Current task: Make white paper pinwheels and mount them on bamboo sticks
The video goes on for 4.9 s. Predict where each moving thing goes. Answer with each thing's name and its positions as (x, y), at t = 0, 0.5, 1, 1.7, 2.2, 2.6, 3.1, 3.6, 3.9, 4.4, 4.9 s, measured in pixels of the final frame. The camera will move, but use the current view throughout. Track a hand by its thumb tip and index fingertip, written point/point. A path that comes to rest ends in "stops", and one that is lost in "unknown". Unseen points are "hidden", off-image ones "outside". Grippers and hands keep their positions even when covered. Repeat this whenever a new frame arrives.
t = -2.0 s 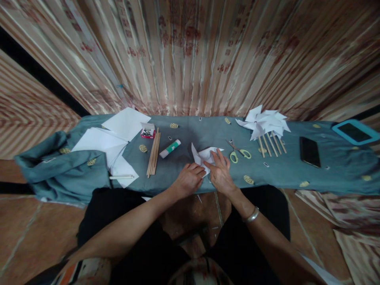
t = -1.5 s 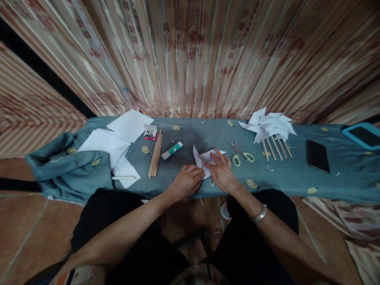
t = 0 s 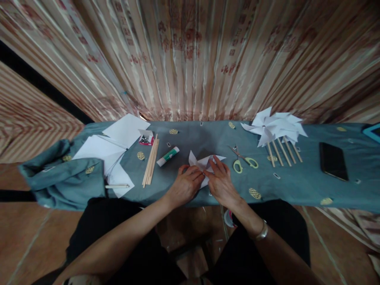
white paper pinwheel: (204, 166) (204, 166) (201, 167) (201, 168) (203, 167) (202, 167) (202, 165) (199, 160) stops
left hand: (201, 183)/(206, 178) (200, 182)/(206, 178) (188, 171)/(193, 164) (191, 166)/(188, 160) (192, 159)/(198, 164) (192, 159)/(203, 163) (195, 158)/(201, 160) (195, 160)/(198, 160) (201, 168)/(200, 161) (201, 168)/(198, 162) (201, 169)/(198, 163)
right hand: (211, 179)/(202, 171) (212, 184)/(203, 171) (209, 178)/(202, 171) (208, 176)/(203, 172) (211, 176)/(204, 170) (210, 176)/(203, 170) (210, 176)/(203, 165) (203, 179)/(201, 161) (200, 180)/(200, 161) (198, 183)/(197, 164) (200, 182)/(198, 165)

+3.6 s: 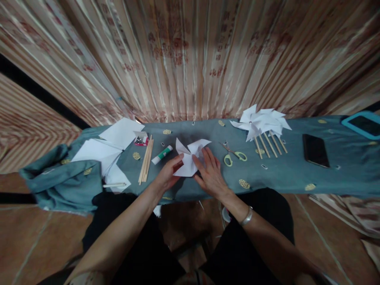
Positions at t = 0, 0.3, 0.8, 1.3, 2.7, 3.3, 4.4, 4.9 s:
white paper pinwheel: (190, 156) (189, 156) (188, 157) (188, 158) (189, 158) (189, 158) (196, 168) (196, 168)
left hand: (185, 155)/(189, 156) (191, 162)/(191, 156) (191, 162)/(188, 158) (191, 163)/(188, 159) (190, 162)/(187, 158) (190, 162)/(187, 158) (197, 171)/(195, 167) (198, 173)/(196, 168)
right hand: (195, 174)/(192, 157) (192, 174)/(191, 157) (190, 177)/(189, 159) (192, 176)/(189, 161) (194, 175)/(191, 158) (201, 164)/(206, 150) (195, 168)/(195, 164) (195, 169)/(194, 165)

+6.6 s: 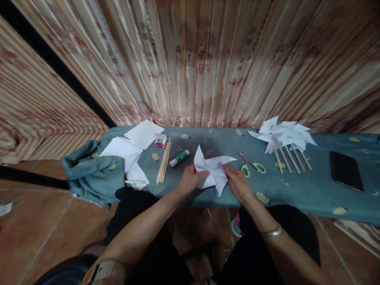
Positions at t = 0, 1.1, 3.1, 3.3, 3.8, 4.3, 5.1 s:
white paper pinwheel: (211, 170) (134, 127) (130, 128) (137, 130) (188, 148) (195, 153) (197, 154)
left hand: (210, 173)/(209, 169) (138, 129)/(133, 124) (133, 129)/(130, 126) (140, 131)/(138, 128) (188, 151)/(186, 148) (196, 156)/(193, 153) (196, 157)/(194, 154)
right hand: (224, 167)/(219, 170) (170, 148)/(166, 149) (167, 143)/(166, 145) (182, 156)/(181, 158) (219, 174)/(217, 175) (222, 174)/(216, 173) (219, 175)/(216, 176)

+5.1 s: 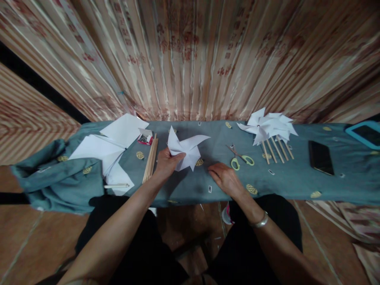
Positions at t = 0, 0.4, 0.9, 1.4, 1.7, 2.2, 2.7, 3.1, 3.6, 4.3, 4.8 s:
white paper pinwheel: (186, 151) (186, 151) (186, 152) (187, 153) (188, 154) (192, 154) (194, 152) (197, 155) (202, 161) (202, 164) (203, 165)
left hand: (185, 154)/(183, 151) (187, 154)/(183, 152) (188, 154)/(184, 152) (188, 155)/(184, 152) (191, 157)/(186, 153) (196, 156)/(191, 153) (198, 156)/(192, 153) (199, 159)/(196, 158) (204, 166)/(202, 165) (206, 169)/(204, 167) (206, 169)/(205, 166)

